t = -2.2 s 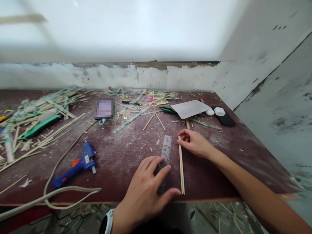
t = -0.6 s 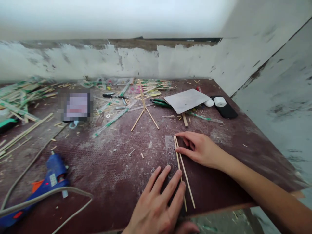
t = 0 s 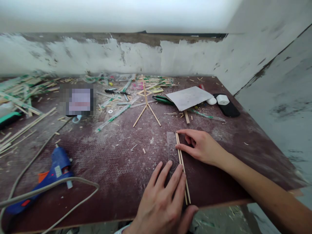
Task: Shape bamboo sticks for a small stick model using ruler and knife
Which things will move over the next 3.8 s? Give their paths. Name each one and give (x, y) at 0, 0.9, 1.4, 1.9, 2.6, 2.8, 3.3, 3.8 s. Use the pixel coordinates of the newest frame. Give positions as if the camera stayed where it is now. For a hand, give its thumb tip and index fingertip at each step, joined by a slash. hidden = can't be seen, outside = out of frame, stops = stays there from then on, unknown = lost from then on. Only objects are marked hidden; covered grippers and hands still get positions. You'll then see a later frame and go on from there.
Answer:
left hand: (192, 204)/(187, 174) (191, 207)/(188, 171) (186, 204)/(188, 171) (187, 204)/(188, 170) (190, 209)/(187, 170) (190, 208)/(187, 170) (190, 211)/(187, 172) (189, 210)/(187, 171)

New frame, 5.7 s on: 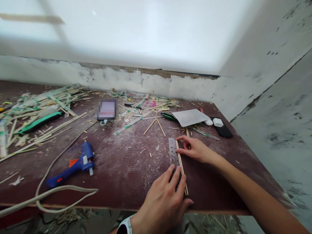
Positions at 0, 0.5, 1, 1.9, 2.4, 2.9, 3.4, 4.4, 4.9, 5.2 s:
left hand: (193, 202)/(186, 176) (191, 193)/(186, 174) (191, 194)/(186, 173) (192, 203)/(188, 179) (192, 202)/(188, 179) (192, 199)/(188, 177) (193, 199)/(189, 176) stops

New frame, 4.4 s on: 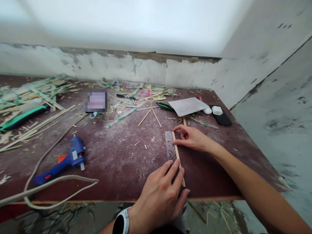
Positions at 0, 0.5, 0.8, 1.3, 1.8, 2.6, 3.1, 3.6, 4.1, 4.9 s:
wooden-handled craft knife: (184, 121) (184, 121) (184, 121) (184, 121) (184, 121) (184, 122) (192, 122) (179, 136) (175, 140) (175, 140)
left hand: (188, 191)/(185, 170) (189, 191)/(185, 170) (188, 191)/(185, 170) (195, 204)/(183, 171) (191, 209)/(183, 170) (190, 207)/(184, 170) (191, 207)/(184, 170) (192, 208)/(184, 170) (191, 209)/(183, 169) (189, 211)/(184, 171)
right hand: (173, 142)/(173, 134) (173, 142)/(175, 137) (175, 142)/(174, 136) (174, 143)/(172, 136) (174, 143)/(172, 136) (185, 125)/(184, 120) (199, 126)/(195, 127) (177, 142)/(179, 140) (174, 145)/(178, 144) (174, 145)/(179, 144)

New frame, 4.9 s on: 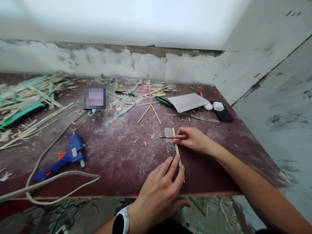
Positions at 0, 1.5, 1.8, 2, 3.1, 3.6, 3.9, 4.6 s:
left hand: (188, 206)/(184, 168) (183, 200)/(184, 166) (184, 201)/(184, 166) stops

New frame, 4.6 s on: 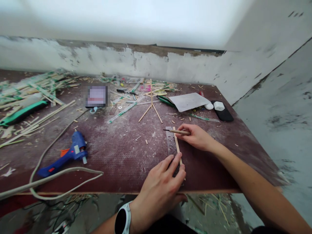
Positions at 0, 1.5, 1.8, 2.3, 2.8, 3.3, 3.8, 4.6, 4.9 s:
wooden-handled craft knife: (177, 131) (193, 163) (194, 160) (192, 160) (192, 160) (192, 160) (192, 161) (204, 158) (201, 155)
right hand: (176, 136)/(178, 136) (195, 165)/(187, 159) (196, 165)/(186, 158) (195, 167)/(184, 158) (195, 168)/(184, 158) (195, 169)/(184, 158) (195, 168)/(184, 159) (205, 160)/(191, 153) (203, 158)/(192, 148)

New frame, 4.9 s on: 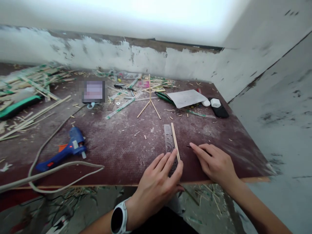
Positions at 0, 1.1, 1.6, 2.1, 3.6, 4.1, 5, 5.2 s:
clear plastic stencil ruler: (170, 148) (124, 127) (125, 130) stops
thin bamboo stick: (176, 149) (161, 156) (160, 157) (149, 138) (162, 141) (158, 144) (154, 145) (154, 145)
thin bamboo stick: (177, 149) (163, 152) (166, 156) (171, 120) stops
wooden-handled craft knife: (197, 149) (184, 163) (181, 157) (191, 119) (199, 130) (185, 130) (171, 139) (171, 139)
left hand: (182, 186)/(182, 163) (151, 154)/(150, 139) (149, 160)/(154, 156) (141, 149)/(141, 147) (151, 152)/(155, 147) (154, 151)/(154, 152) (150, 153)/(152, 151) (150, 152)/(153, 151)
right hand: (199, 152)/(189, 143) (181, 167)/(183, 170) (187, 159)/(180, 159) (185, 123)/(184, 120) (181, 129)/(180, 131) (176, 130)/(173, 124) (170, 142)/(164, 135) (171, 142)/(164, 135)

